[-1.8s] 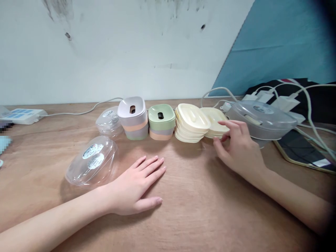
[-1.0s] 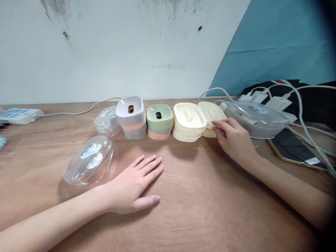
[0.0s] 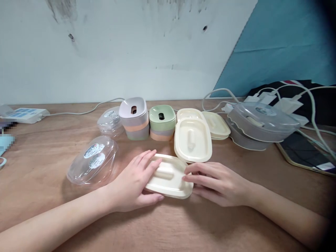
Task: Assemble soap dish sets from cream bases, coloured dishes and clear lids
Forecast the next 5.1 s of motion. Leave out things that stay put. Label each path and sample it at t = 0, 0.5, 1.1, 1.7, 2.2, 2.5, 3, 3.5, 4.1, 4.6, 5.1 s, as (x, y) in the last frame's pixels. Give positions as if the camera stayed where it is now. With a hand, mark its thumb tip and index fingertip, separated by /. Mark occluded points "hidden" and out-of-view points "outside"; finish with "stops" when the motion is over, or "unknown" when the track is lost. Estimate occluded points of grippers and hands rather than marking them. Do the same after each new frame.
cream soap dish base: (168, 176) (168, 176) (168, 176) (167, 175) (165, 175) (165, 174) (165, 174) (170, 172) (182, 174) (183, 181) (175, 184)
green soap dish: (162, 116) (162, 116) (162, 116) (162, 116) (166, 113) (167, 113) (170, 102) (155, 144) (167, 153) (170, 160) (173, 168)
cream soap dish base: (193, 140) (194, 134) (193, 120) stops
left hand: (161, 197)/(163, 161) (161, 196)/(162, 160) (160, 196)/(162, 159) (163, 187)/(163, 154) (169, 127)/(168, 121) (171, 127)/(168, 120) (175, 122)/(174, 97) (152, 173)/(152, 147) (159, 182)/(162, 166) (160, 192)/(159, 166) (154, 192)/(169, 167)
right hand: (195, 185)/(185, 180) (201, 157)/(187, 157) (196, 167)/(186, 152) (187, 191)/(171, 160) (188, 190)/(172, 160) (188, 191)/(172, 162) (188, 193)/(173, 159) (190, 190)/(176, 155) (198, 184)/(184, 149) (196, 186)/(181, 150) (195, 187)/(186, 144)

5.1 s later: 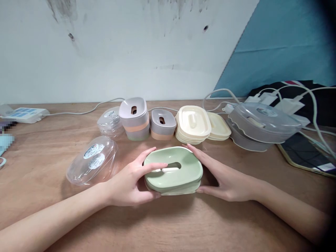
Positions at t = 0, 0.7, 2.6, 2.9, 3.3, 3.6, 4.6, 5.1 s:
cream soap dish base: (175, 185) (173, 177) (169, 167) stops
clear lid with sticker: (92, 160) (92, 160) hidden hidden hidden (92, 157) (127, 158) (151, 159)
right hand: (196, 188)/(187, 145) (194, 190)/(178, 155) (193, 184)/(179, 154) (193, 184)/(179, 154) (193, 184)/(179, 154) (193, 184)/(179, 154) (193, 186)/(178, 153) (191, 185)/(184, 146)

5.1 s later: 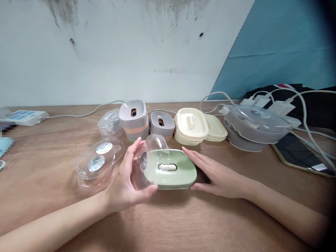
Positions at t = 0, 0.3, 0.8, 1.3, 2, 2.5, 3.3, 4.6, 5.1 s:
green soap dish: (170, 169) (169, 170) (169, 174) (169, 175) (167, 176) (166, 179) (168, 178) (176, 183) (220, 182)
clear lid with sticker: (151, 160) (149, 154) (168, 170) (169, 169) (167, 170) (166, 173) (168, 172) (177, 177) (221, 173)
left hand: (155, 184)/(139, 139) (158, 181)/(146, 146) (160, 195)/(165, 160) (164, 195)/(166, 160) (165, 197)/(166, 160) (162, 199)/(165, 161) (161, 205)/(166, 162) (167, 211)/(173, 161) (161, 200)/(164, 169)
right hand: (189, 185)/(182, 147) (189, 186)/(184, 146) (190, 189)/(181, 150) (189, 189)/(181, 149) (188, 187)/(178, 149) (187, 189)/(176, 151) (188, 187)/(178, 150) (189, 200)/(177, 155) unknown

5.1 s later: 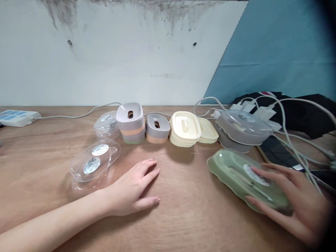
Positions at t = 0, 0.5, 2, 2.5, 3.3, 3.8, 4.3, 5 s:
green soap dish: (224, 179) (271, 175) stops
clear lid with sticker: (226, 173) (276, 169) stops
cream soap dish base: (208, 130) (208, 130) (208, 130) (205, 129) (205, 129) hidden hidden (160, 168)
left hand: (157, 201)/(160, 170) (158, 200)/(161, 171) (153, 187)/(156, 163) (154, 188)/(156, 163) (153, 188)/(155, 163) (153, 188)/(155, 163) (156, 187)/(156, 158) (153, 190)/(157, 159)

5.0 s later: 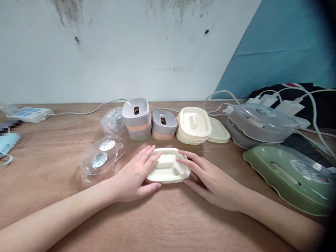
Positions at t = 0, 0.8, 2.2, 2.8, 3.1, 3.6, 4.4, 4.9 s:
cream soap dish base: (167, 165) (167, 165) (167, 166) (171, 170) (171, 166) (175, 169) (170, 164) (171, 163)
grey-lilac soap dish: (164, 122) (164, 122) (168, 118) (172, 126) (149, 139) (160, 146) (171, 163) (171, 163)
left hand: (159, 186)/(163, 156) (158, 184)/(162, 159) (174, 130)/(168, 129) (165, 152)/(172, 132) (144, 167)/(150, 147) (148, 176)/(157, 156) (151, 180)/(164, 170) (153, 180)/(164, 162)
right hand: (187, 180)/(175, 162) (190, 160)/(182, 148) (183, 181)/(174, 151) (185, 182)/(176, 150) (187, 181)/(179, 148) (190, 180)/(181, 145) (190, 182)/(179, 149) (190, 180)/(177, 152)

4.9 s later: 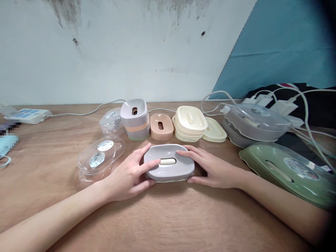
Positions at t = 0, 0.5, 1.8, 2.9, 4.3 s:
grey-lilac soap dish: (169, 162) (168, 166) (167, 166) (165, 168) (165, 172)
clear lid with sticker: (101, 154) (101, 154) (102, 150) (154, 152) (164, 167)
left hand: (151, 179)/(161, 161) (151, 182)/(157, 156) (105, 157)/(104, 138) (155, 176)/(146, 139) (161, 191)/(164, 154)
right hand: (188, 179)/(175, 152) (187, 182)/(177, 144) (187, 183)/(176, 148) (186, 183)/(175, 146) (184, 186)/(174, 146)

